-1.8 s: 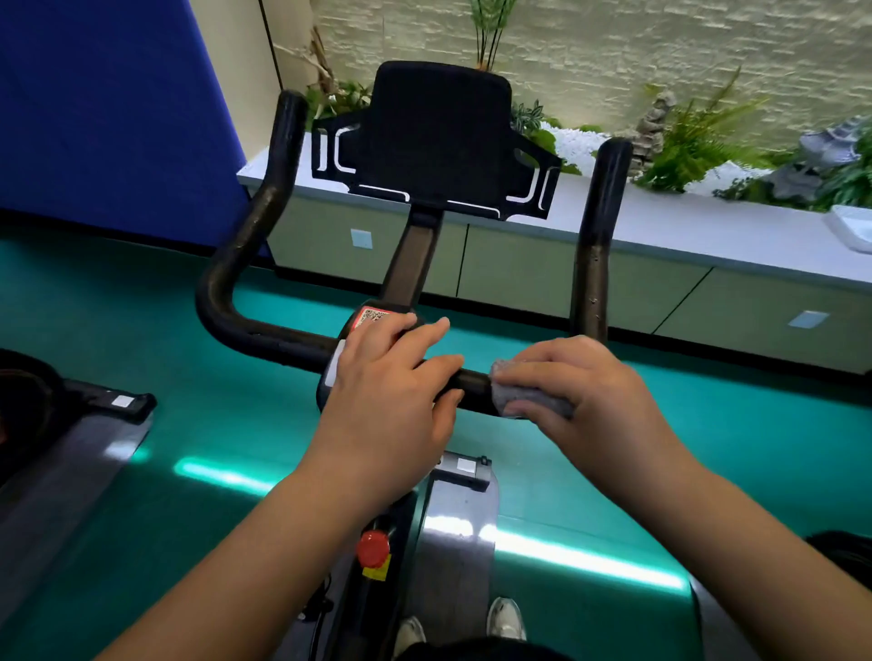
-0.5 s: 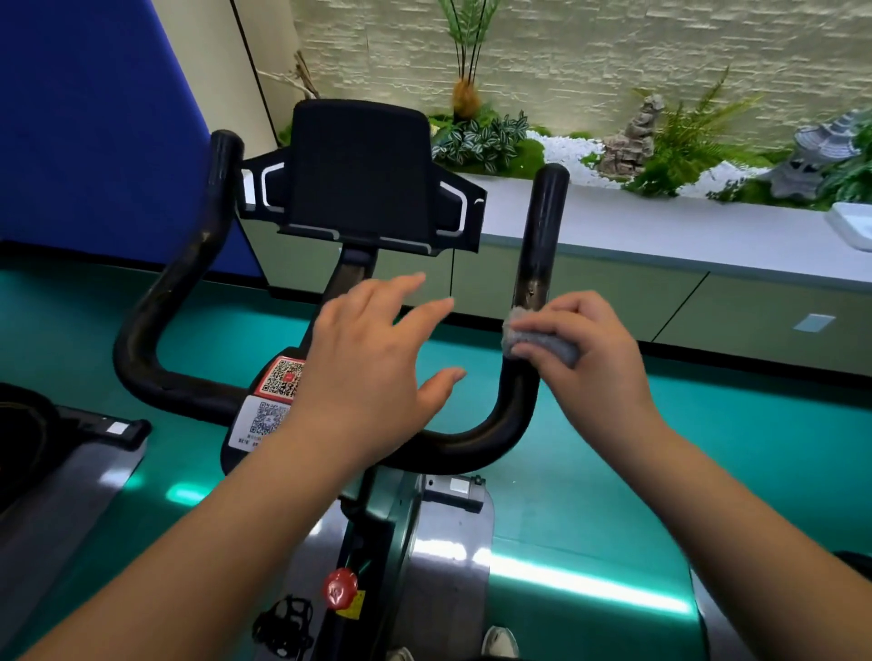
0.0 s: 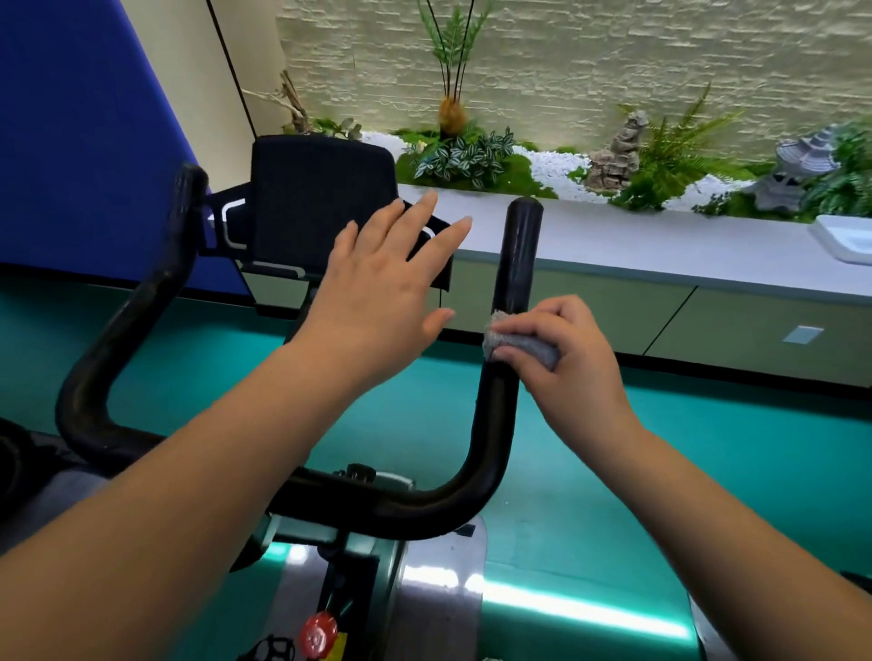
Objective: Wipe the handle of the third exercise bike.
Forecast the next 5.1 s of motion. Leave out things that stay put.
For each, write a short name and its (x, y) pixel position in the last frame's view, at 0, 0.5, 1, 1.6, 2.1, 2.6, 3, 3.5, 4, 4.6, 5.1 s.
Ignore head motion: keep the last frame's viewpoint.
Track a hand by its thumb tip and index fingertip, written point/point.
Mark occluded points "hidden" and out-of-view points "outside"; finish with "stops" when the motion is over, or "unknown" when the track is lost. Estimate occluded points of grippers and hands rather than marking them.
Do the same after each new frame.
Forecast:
small gray cleaning cloth: (518, 345) (522, 331) (522, 318) (522, 250) (523, 237) (541, 208) (540, 268) (539, 266) (538, 289) (533, 322) (526, 371)
left hand: (451, 305)/(461, 211) (458, 290)/(461, 240) (456, 264)/(447, 219) (467, 262)/(453, 222) (469, 262)/(455, 221) (474, 258)/(458, 223) (473, 258)/(457, 225) (470, 260)/(454, 224) stops
right hand: (498, 348)/(494, 325) (501, 335)/(499, 312) (504, 320)/(501, 302) (503, 254)/(503, 231) (507, 242)/(506, 221) (531, 212)/(544, 166) (545, 234)/(548, 212) (552, 214)/(519, 231) (549, 214)/(507, 248) (532, 271)/(516, 261) (524, 317)/(512, 318)

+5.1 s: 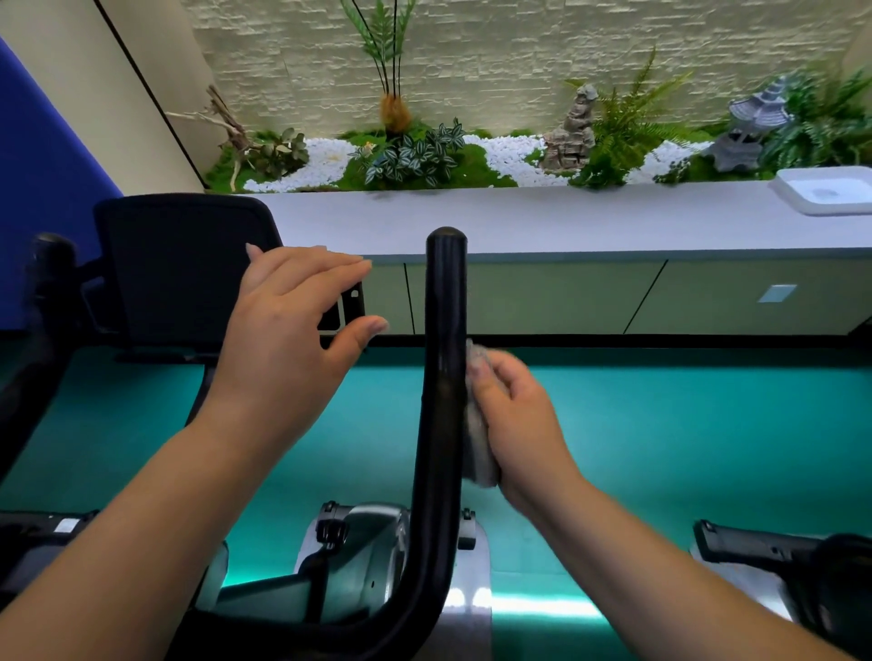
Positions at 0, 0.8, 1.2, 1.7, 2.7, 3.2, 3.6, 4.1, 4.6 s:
small gray cleaning cloth: (477, 427) (476, 430) (476, 465) (474, 479) (444, 638) outside outside outside outside
left hand: (381, 320)/(360, 267) (358, 349)/(351, 260) (346, 363)/(349, 269) (366, 446)/(371, 363) (302, 647)/(307, 585) (206, 650)/(191, 530) outside/(171, 537) (194, 655)/(172, 540) (196, 646)/(170, 536)
right hand: (468, 363)/(455, 365) (478, 362)/(457, 365) (474, 393)/(458, 401) (472, 403)/(457, 413) (472, 531)/(449, 539) (430, 618)/(411, 632) (393, 637)/(397, 628) outside outside/(234, 654)

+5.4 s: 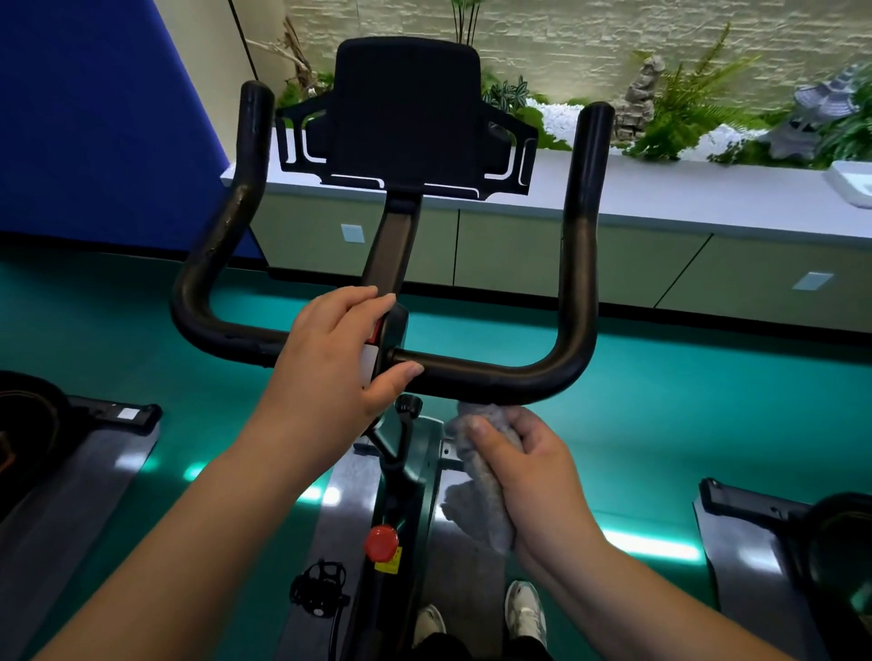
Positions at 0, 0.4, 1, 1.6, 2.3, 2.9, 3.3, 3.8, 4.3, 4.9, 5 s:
small gray cleaning cloth: (481, 481) (568, 472) (528, 353) (474, 356) (572, 411) (583, 388) (575, 314) (568, 241) (595, 305) (600, 265) (609, 239)
left hand: (415, 362)/(388, 295) (422, 359)/(390, 300) (418, 353)/(388, 303) (416, 351)/(388, 305) (381, 321)/(389, 302) (379, 320)/(396, 304) (414, 298)/(412, 311) (424, 285)/(421, 301) (431, 280)/(421, 295) stops
right hand: (465, 423)/(467, 415) (553, 415)/(577, 419) (506, 353)/(493, 348) (475, 341)/(462, 350) (474, 347)/(477, 363) (493, 361)/(483, 369) (528, 306)/(520, 311) (545, 245)/(534, 235) (599, 253)/(582, 243) (604, 231)/(602, 209) (609, 231)/(607, 202)

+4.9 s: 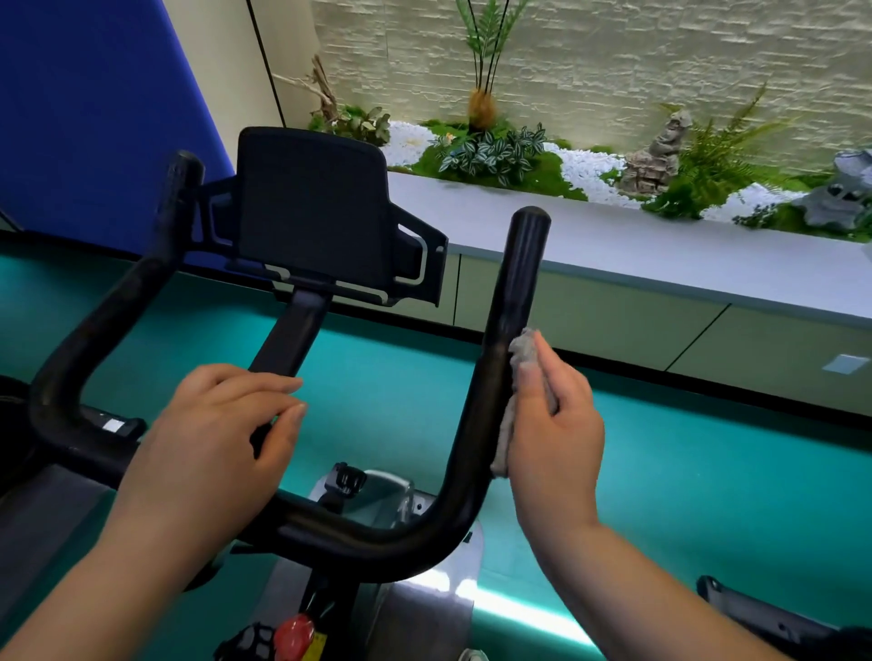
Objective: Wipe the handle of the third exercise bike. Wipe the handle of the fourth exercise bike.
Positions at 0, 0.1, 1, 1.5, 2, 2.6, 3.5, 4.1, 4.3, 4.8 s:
small gray cleaning cloth: (515, 395) (520, 373) (501, 298) (518, 243) (506, 237) (500, 419) (762, 445) (749, 365) (725, 333) (654, 264)
left hand: (298, 410)/(299, 414) (299, 410)/(301, 414) (311, 422)/(312, 368) (396, 332)/(394, 226) (419, 314)/(411, 208) (411, 326)/(413, 222) (651, 424)/(655, 357) (631, 376)/(621, 331) (617, 353)/(608, 317) (563, 308)/(549, 286)
right hand: (522, 358)/(526, 329) (519, 364)/(523, 328) (487, 298)/(485, 275) (501, 242)/(502, 222) (499, 239)/(498, 229) (464, 415)/(453, 393) (743, 408)/(733, 394) (733, 346)/(723, 338) (703, 316)/(698, 317) (638, 253)/(632, 255)

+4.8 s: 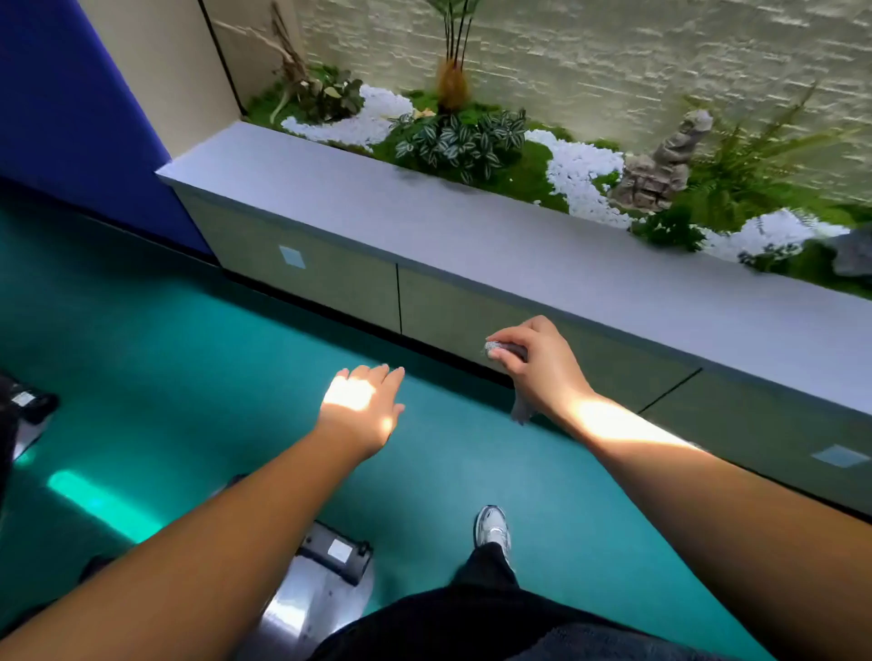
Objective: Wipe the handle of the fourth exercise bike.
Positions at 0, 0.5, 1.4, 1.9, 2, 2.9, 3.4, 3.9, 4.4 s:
small gray cleaning cloth: (514, 365) (471, 282) (292, 211) (189, 183) (167, 188) outside outside outside outside
left hand: (401, 397)/(397, 360) (391, 341)/(377, 313) (267, 282)/(244, 265) (185, 257)/(145, 250) (170, 264)/(128, 260) outside outside outside outside
right hand: (493, 347)/(489, 346) (452, 276)/(447, 274) (276, 209)/(273, 210) (173, 185)/(171, 189) (150, 190)/(148, 195) outside outside outside outside

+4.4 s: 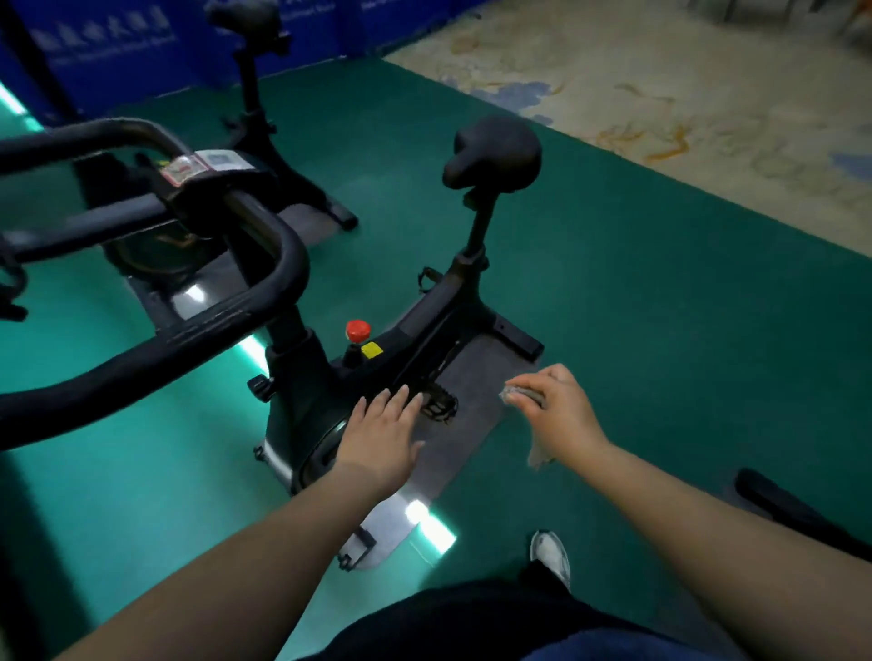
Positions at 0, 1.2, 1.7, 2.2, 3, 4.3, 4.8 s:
small gray cleaning cloth: (527, 402) (240, 273) outside outside (19, 389) outside outside
left hand: (423, 432)/(418, 383) (174, 349)/(110, 305) outside outside outside outside outside
right hand: (508, 393)/(504, 387) (181, 248)/(147, 233) outside outside outside outside outside

